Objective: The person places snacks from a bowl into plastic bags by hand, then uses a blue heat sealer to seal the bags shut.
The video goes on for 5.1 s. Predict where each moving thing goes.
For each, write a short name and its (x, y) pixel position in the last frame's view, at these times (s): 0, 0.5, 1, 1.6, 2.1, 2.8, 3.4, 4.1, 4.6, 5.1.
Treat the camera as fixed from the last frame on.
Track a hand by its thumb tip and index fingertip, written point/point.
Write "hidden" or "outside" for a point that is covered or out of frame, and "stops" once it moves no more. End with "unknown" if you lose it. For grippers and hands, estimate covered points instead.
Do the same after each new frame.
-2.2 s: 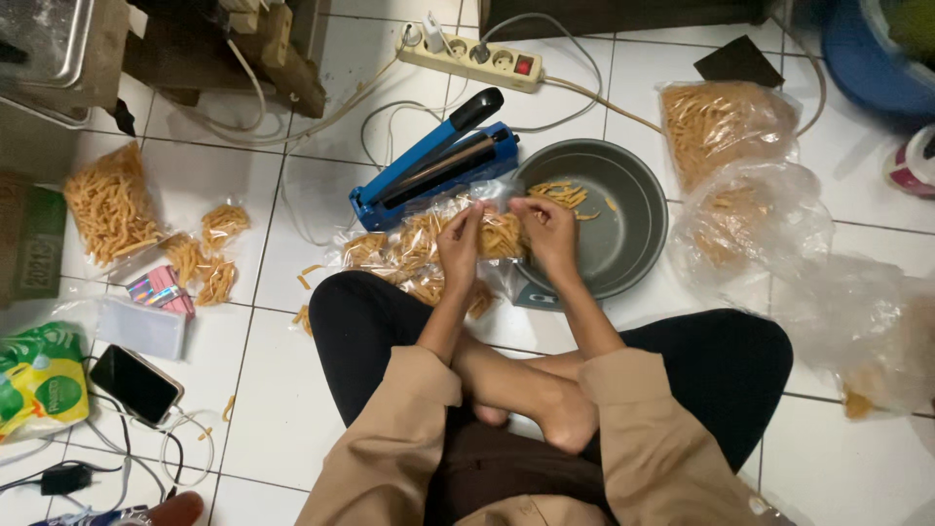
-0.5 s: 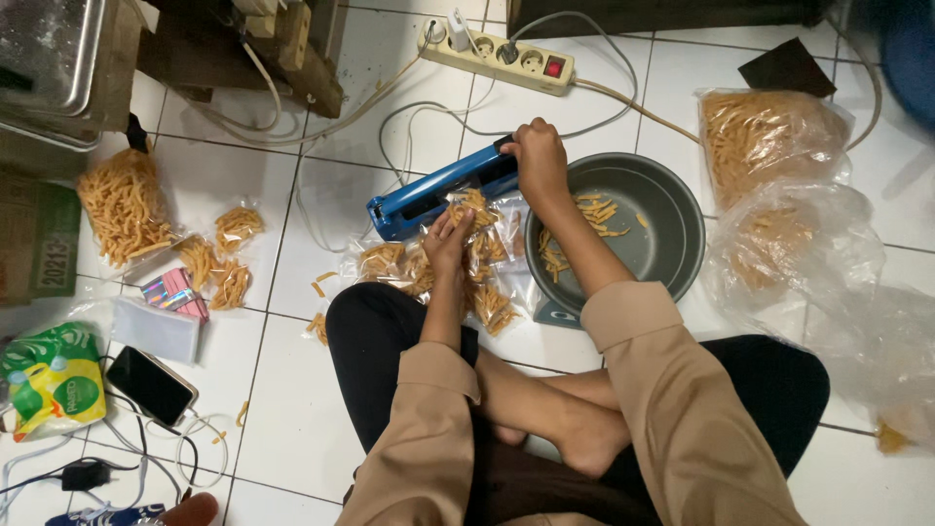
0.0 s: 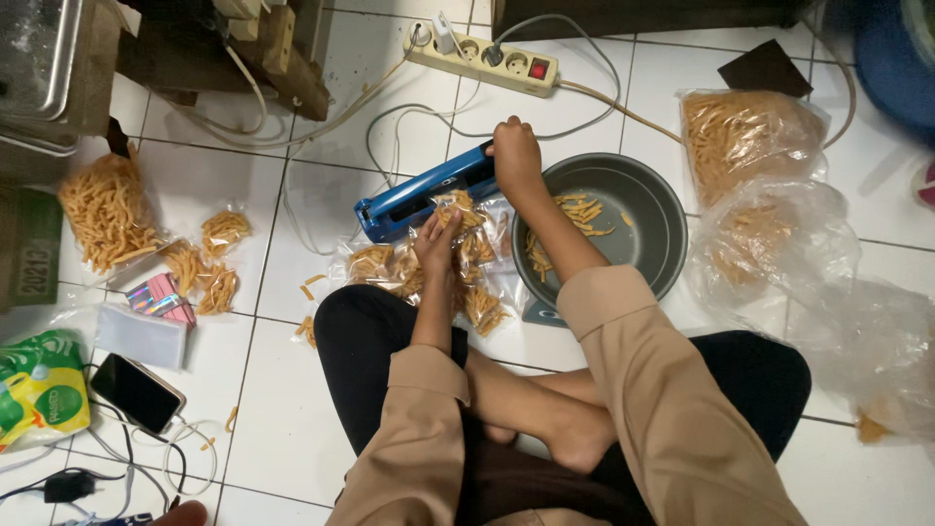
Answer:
blue heat sealer: (432, 190) (430, 190) (429, 190) (428, 190) (428, 191) (431, 191) (441, 182) (453, 182) stops
small clear plastic snack bag: (456, 209) (453, 208) (453, 208) (452, 208) (453, 209) (454, 209) (462, 217) (436, 259) stops
left hand: (458, 212)/(437, 213) (455, 212)/(436, 212) (455, 213)/(437, 213) (457, 212)/(438, 211) (456, 212)/(439, 211) (459, 212)/(438, 212) (469, 224)/(451, 212) (463, 255)/(430, 237) (501, 250)/(489, 221) (514, 249)/(494, 219)
right hand: (486, 152)/(503, 145) (488, 149)/(502, 139) (490, 149)/(500, 137) (491, 151)/(501, 138) (492, 150)/(501, 140) (491, 150)/(504, 141) (515, 135)/(519, 123) (522, 328)/(520, 321) (532, 331)/(522, 322) (528, 340)/(519, 330)

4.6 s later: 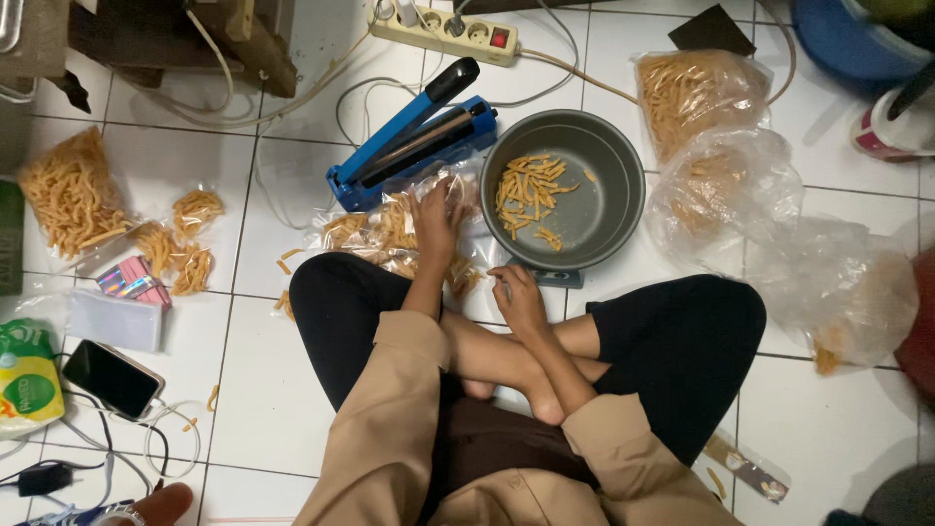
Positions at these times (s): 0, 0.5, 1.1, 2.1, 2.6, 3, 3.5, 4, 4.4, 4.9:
small clear plastic snack bag: hidden hidden (435, 202) (532, 221) (523, 238) (535, 228) (520, 223) (515, 245) (487, 257) (500, 261)
left hand: (465, 206)/(451, 177) (478, 207)/(457, 177) (441, 210)/(428, 196) (528, 241)/(530, 229) (527, 263)/(523, 249) (545, 258)/(548, 245) (542, 257)/(540, 255) (530, 242)/(504, 215) (457, 238)/(433, 203) (504, 262)/(527, 204)
right hand: (498, 280)/(488, 272) (495, 290)/(486, 281) (494, 295)/(486, 286) (541, 252)/(539, 236) (523, 274)/(540, 244) (533, 275)/(548, 233) (569, 251)/(570, 249) (572, 262)/(540, 268) (532, 303)/(509, 282) (516, 328)/(510, 299)

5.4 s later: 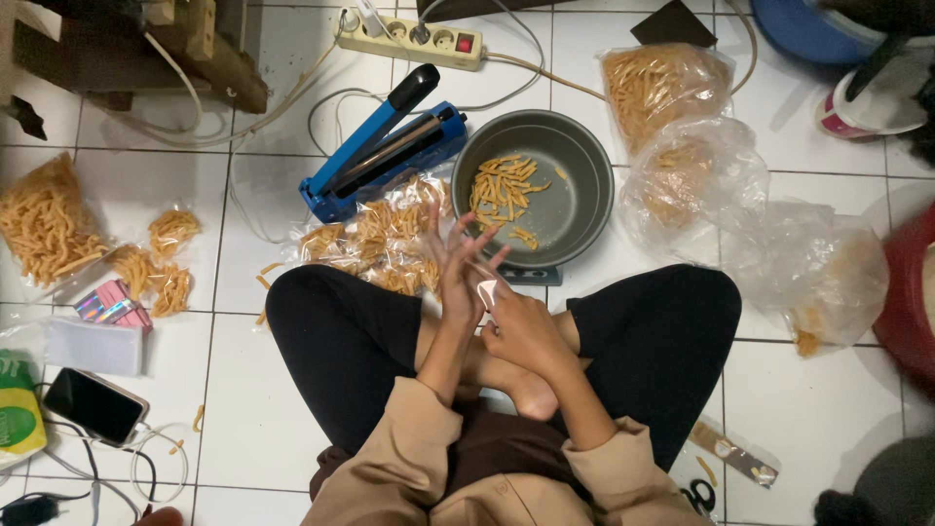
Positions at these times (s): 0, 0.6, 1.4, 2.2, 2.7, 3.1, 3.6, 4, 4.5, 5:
small clear plastic snack bag: (470, 264) (487, 243) (429, 210) (475, 196) (492, 195) (497, 187) (498, 194) (496, 195) (493, 194) (477, 189)
bunch of yellow snack sticks: (503, 187) (503, 187) (492, 189) (551, 164) (520, 164) (537, 165) (522, 173) (520, 182) (494, 193) hidden
left hand: (472, 237)/(434, 204) (499, 242)/(460, 203) (404, 194)/(410, 184) (450, 185)/(450, 177) (468, 182)/(467, 176) (477, 172)/(480, 170) (475, 177)/(485, 175) (471, 175)/(483, 175) (466, 174)/(478, 175) (449, 172)/(456, 168)
right hand: (489, 328)/(478, 290) (489, 285)/(487, 253) (504, 196)/(504, 169) (559, 158)/(568, 152) (517, 167)/(523, 159) (550, 172)/(560, 166) (528, 188)/(534, 180) (532, 192)/(541, 184) (510, 194)/(520, 179) (512, 229)/(530, 189)

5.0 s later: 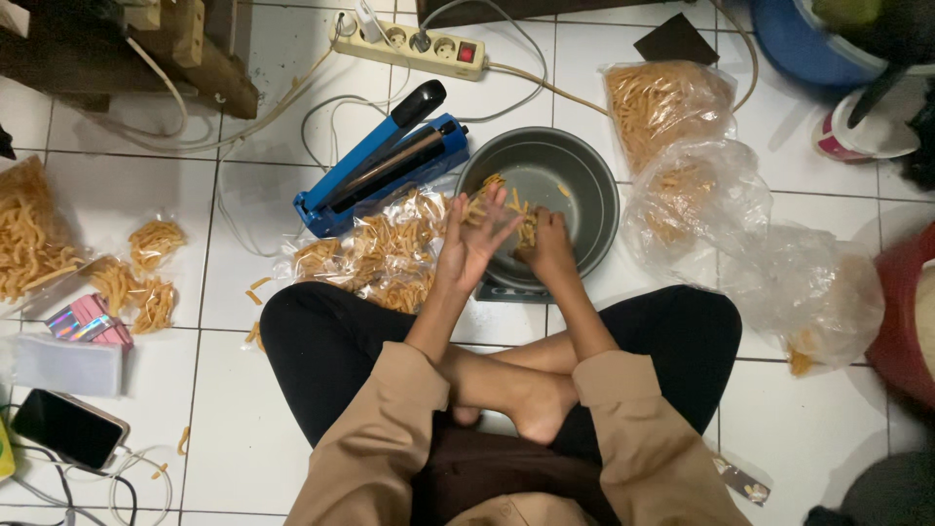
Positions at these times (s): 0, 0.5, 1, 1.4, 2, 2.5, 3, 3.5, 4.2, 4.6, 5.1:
small clear plastic snack bag: (484, 218) (502, 216) (508, 216) (512, 217) (500, 226) (453, 221) (462, 209) (490, 208) (509, 222) (505, 219) (480, 211)
left hand: (455, 200)/(462, 196) (485, 187)/(494, 197) (486, 189)/(509, 194) (494, 189)/(504, 195) (483, 205)/(504, 208) (436, 204)/(447, 198) (446, 188)/(462, 183) (475, 189)/(483, 189) (491, 198)/(511, 198) (490, 198)/(503, 197) (461, 205)/(463, 181)
right hand: (515, 254)/(534, 213) (529, 236)/(538, 228) (547, 226)/(559, 205) (533, 237)/(529, 217) (551, 243)/(558, 216) (532, 234)/(509, 203) (518, 233)/(512, 215) (532, 222)/(531, 218) (527, 219)/(534, 207) (538, 223)/(541, 213) (590, 227)/(581, 214)

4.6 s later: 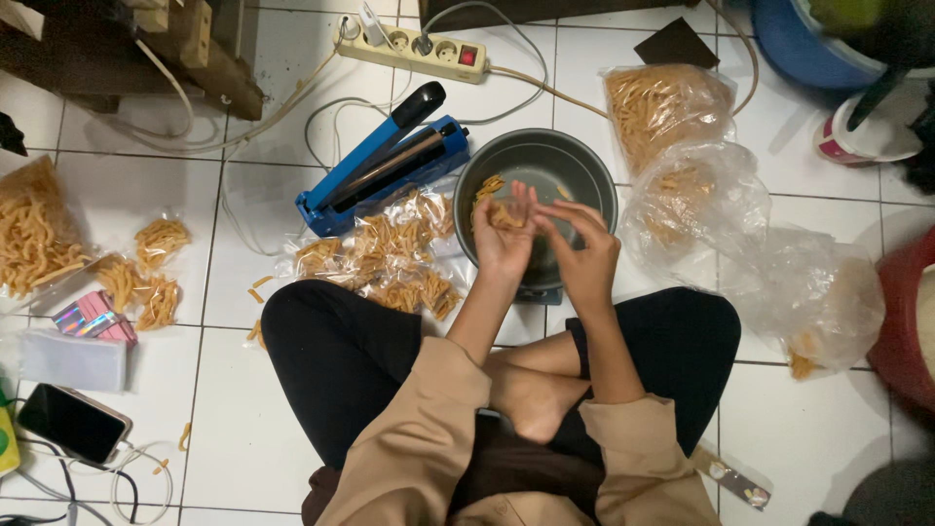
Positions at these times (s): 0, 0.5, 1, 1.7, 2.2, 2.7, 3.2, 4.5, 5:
small clear plastic snack bag: (505, 216) (480, 207) (461, 213) (461, 213) (478, 213) (506, 220) (514, 218) (514, 210) (538, 220)
left hand: (490, 195)/(503, 194) (461, 202)/(463, 178) (443, 205)/(444, 188) (441, 203)/(444, 188) (457, 194)/(474, 187) (487, 203)/(503, 199) (497, 196)/(505, 198) (492, 201)/(505, 176) (537, 238)/(525, 219)
right hand: (536, 218)/(539, 208) (589, 224)/(580, 211) (528, 245)/(521, 209) (497, 236)/(499, 220) (521, 225)/(520, 220) (538, 216)/(551, 195) (536, 228)/(540, 200) (538, 230)/(540, 218) (590, 216)/(596, 201)

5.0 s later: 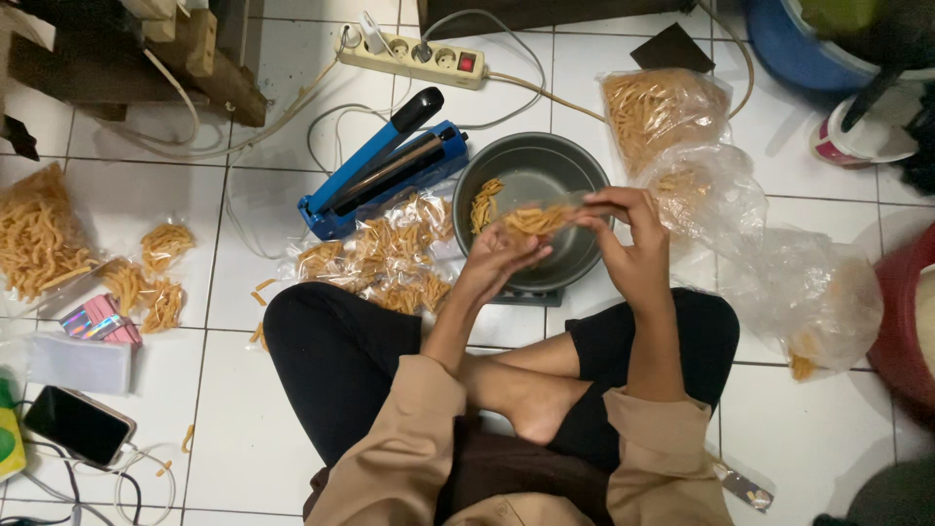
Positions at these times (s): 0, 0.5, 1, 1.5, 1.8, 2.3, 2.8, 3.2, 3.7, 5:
small clear plastic snack bag: (536, 221) (474, 214) (460, 204) (470, 220) (472, 225) (474, 224) (475, 225) (487, 240) (494, 263) (477, 236)
left hand: (535, 239)/(523, 220) (447, 214)/(451, 202) (438, 213)/(446, 207) (451, 219)/(460, 201) (461, 227)/(471, 204) (468, 236)/(475, 208) (471, 235)/(473, 230) (489, 258)/(484, 218) (493, 270)/(497, 243) (456, 226)/(463, 218)
right hand: (586, 216)/(592, 201) (502, 248)/(508, 226) (491, 240)/(491, 236) (519, 209)/(518, 198) (497, 219)/(491, 196) (506, 201)/(505, 206) (499, 227)/(498, 205) (510, 219)/(508, 217) (512, 225)/(506, 228) (491, 224)/(488, 223)

